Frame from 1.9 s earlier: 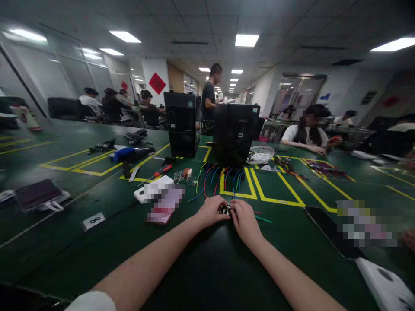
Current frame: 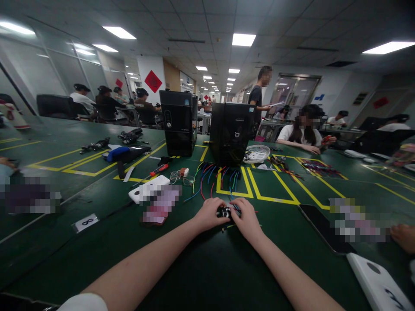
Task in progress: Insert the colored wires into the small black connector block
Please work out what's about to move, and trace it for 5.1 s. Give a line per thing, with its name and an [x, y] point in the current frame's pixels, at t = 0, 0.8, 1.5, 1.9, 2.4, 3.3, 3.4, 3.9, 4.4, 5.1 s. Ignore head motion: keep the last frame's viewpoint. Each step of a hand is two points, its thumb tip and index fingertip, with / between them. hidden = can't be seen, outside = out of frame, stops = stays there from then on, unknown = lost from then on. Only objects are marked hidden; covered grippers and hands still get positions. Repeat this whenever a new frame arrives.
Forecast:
small black connector block: [224, 212] [226, 212] [224, 205] [224, 206] [224, 207] [229, 214] [230, 213] [276, 192] [280, 196] [279, 195]
left hand: [229, 220]/[226, 209] [229, 219]/[227, 208] [222, 209]/[223, 197] [223, 210]/[223, 199] [222, 210]/[223, 198] [229, 221]/[232, 196] [230, 221]/[232, 194] [228, 216]/[231, 195] [228, 215]/[232, 198] [227, 215]/[233, 199]
right hand: [233, 208]/[229, 205] [238, 204]/[235, 203] [233, 219]/[228, 216] [240, 228]/[233, 227] [237, 228]/[232, 226] [233, 218]/[233, 209] [233, 220]/[236, 216] [276, 191]/[282, 196] [289, 187]/[289, 187] [282, 192]/[280, 189]

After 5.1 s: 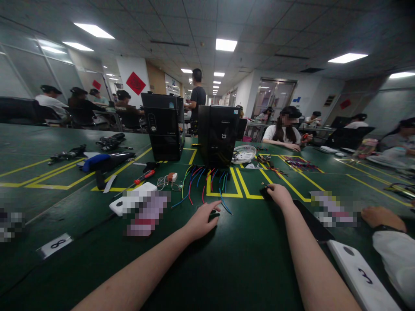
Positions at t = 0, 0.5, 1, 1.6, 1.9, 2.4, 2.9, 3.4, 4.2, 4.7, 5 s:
left hand: [217, 218]/[222, 201] [217, 218]/[222, 202] [217, 218]/[222, 203] [218, 219]/[222, 205] [218, 219]/[223, 207] [218, 219]/[223, 209] [218, 219]/[223, 213] stops
right hand: [268, 190]/[266, 187] [269, 188]/[268, 187] [266, 192]/[264, 191] [279, 189]/[277, 185] [277, 191]/[275, 188] [278, 191]/[276, 188] [276, 190]/[275, 188] [275, 190]/[273, 188] [272, 192]/[268, 190] [281, 188]/[276, 187] [277, 193]/[270, 191]

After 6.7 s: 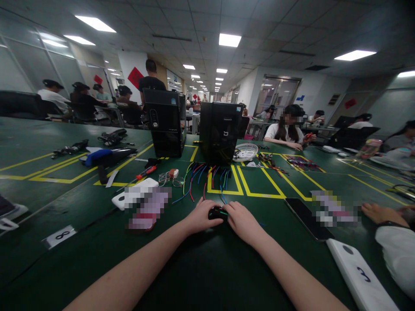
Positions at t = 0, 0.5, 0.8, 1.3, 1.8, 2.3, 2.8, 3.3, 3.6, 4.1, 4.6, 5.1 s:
green wire: [255, 217] [238, 226] [224, 235] [224, 235] [224, 235] [224, 235] [224, 235] [224, 235] [224, 235] [219, 233] [209, 234] [212, 235]
red wire: hidden [248, 217] [248, 215] [246, 212] [247, 212] [247, 216] [247, 216] [247, 216] [239, 225] [225, 241] [249, 236] hidden
blue wire: hidden [256, 222] [250, 213] [255, 221] [221, 250] [221, 250] [221, 250] [221, 250] [221, 250] [221, 250] [216, 246] [211, 242]
right hand: [231, 217]/[223, 212] [222, 215]/[219, 215] [221, 219]/[218, 214] [228, 210]/[222, 210] [222, 214]/[219, 210] [224, 209]/[222, 210] [224, 209]/[222, 210] [228, 202]/[225, 204] [227, 210]/[224, 211] [229, 246]/[222, 235] [222, 234]/[214, 226] [221, 235]/[214, 230]

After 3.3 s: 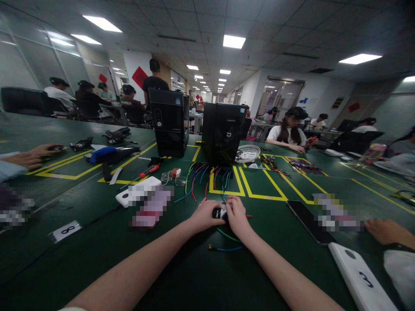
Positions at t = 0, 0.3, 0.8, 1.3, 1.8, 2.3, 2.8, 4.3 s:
small black connector block: [220, 213] [221, 213] [220, 211] [220, 210] [220, 210] [220, 211] [222, 216] [272, 190]
green wire: [226, 235] [226, 235] [222, 232] [212, 232] [215, 233] hidden hidden hidden
red wire: [249, 216] [241, 225] [227, 240] [251, 236] hidden hidden hidden hidden
blue wire: [226, 249] [226, 249] [226, 249] [220, 244] [215, 240] [216, 244] hidden hidden
left hand: [225, 223]/[222, 211] [224, 220]/[221, 209] [224, 219]/[221, 201] [222, 217]/[221, 205] [223, 217]/[222, 206] [223, 217]/[222, 206] [224, 226]/[228, 208] [225, 220]/[226, 197]
right hand: [230, 202]/[227, 204] [229, 209]/[226, 211] [231, 245]/[224, 234] [223, 233]/[215, 225] [222, 234]/[216, 229] [225, 239]/[217, 231] [225, 223]/[224, 206] [279, 186]/[278, 183]

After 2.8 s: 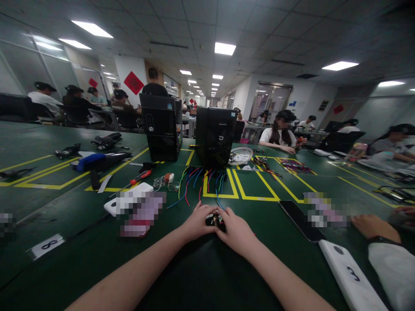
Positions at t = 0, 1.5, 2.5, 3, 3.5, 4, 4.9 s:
small black connector block: [215, 220] [264, 190] stops
left hand: [217, 230]/[221, 211] [218, 224]/[219, 200] [216, 222]/[221, 210] [216, 221]/[221, 212] stops
right hand: [217, 227]/[216, 210] [271, 187]/[270, 184] unknown

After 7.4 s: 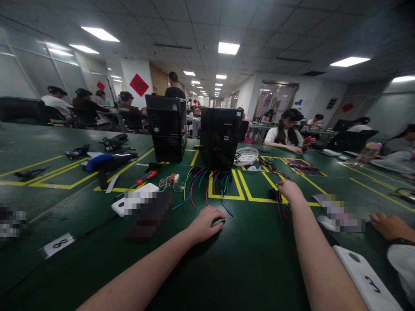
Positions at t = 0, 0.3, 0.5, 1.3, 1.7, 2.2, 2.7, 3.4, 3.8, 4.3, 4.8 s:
small black connector block: [274, 194] [274, 194] [274, 194] [255, 198] [244, 200] [215, 220] [218, 219] stops
green wire: [280, 208] hidden hidden hidden [274, 211] [250, 217] [253, 216] [228, 239] stops
red wire: [284, 209] [284, 209] hidden hidden hidden [241, 213] [244, 215] [250, 218] [250, 221] [252, 222] hidden
blue wire: [279, 213] [279, 213] [279, 213] [277, 216] [275, 217] [251, 223] [253, 222] [255, 221] [257, 222] [259, 224] [254, 214]
left hand: [223, 225]/[227, 219] [223, 224]/[227, 219] [223, 225]/[227, 220] [223, 225]/[227, 220] [221, 221]/[226, 214] [222, 226]/[222, 215] [222, 226]/[222, 216] [226, 233]/[225, 219] [226, 233]/[226, 219] [226, 233]/[226, 218] [226, 225]/[224, 216]
right hand: [280, 189]/[277, 188] [277, 189]/[275, 187] [276, 190]/[273, 188] [269, 190]/[273, 190] [248, 198]/[244, 196] [223, 222]/[216, 219] [226, 218]/[221, 218] [226, 217]/[223, 218] [226, 215]/[224, 217] [224, 215]/[223, 218] [226, 229]/[226, 228]

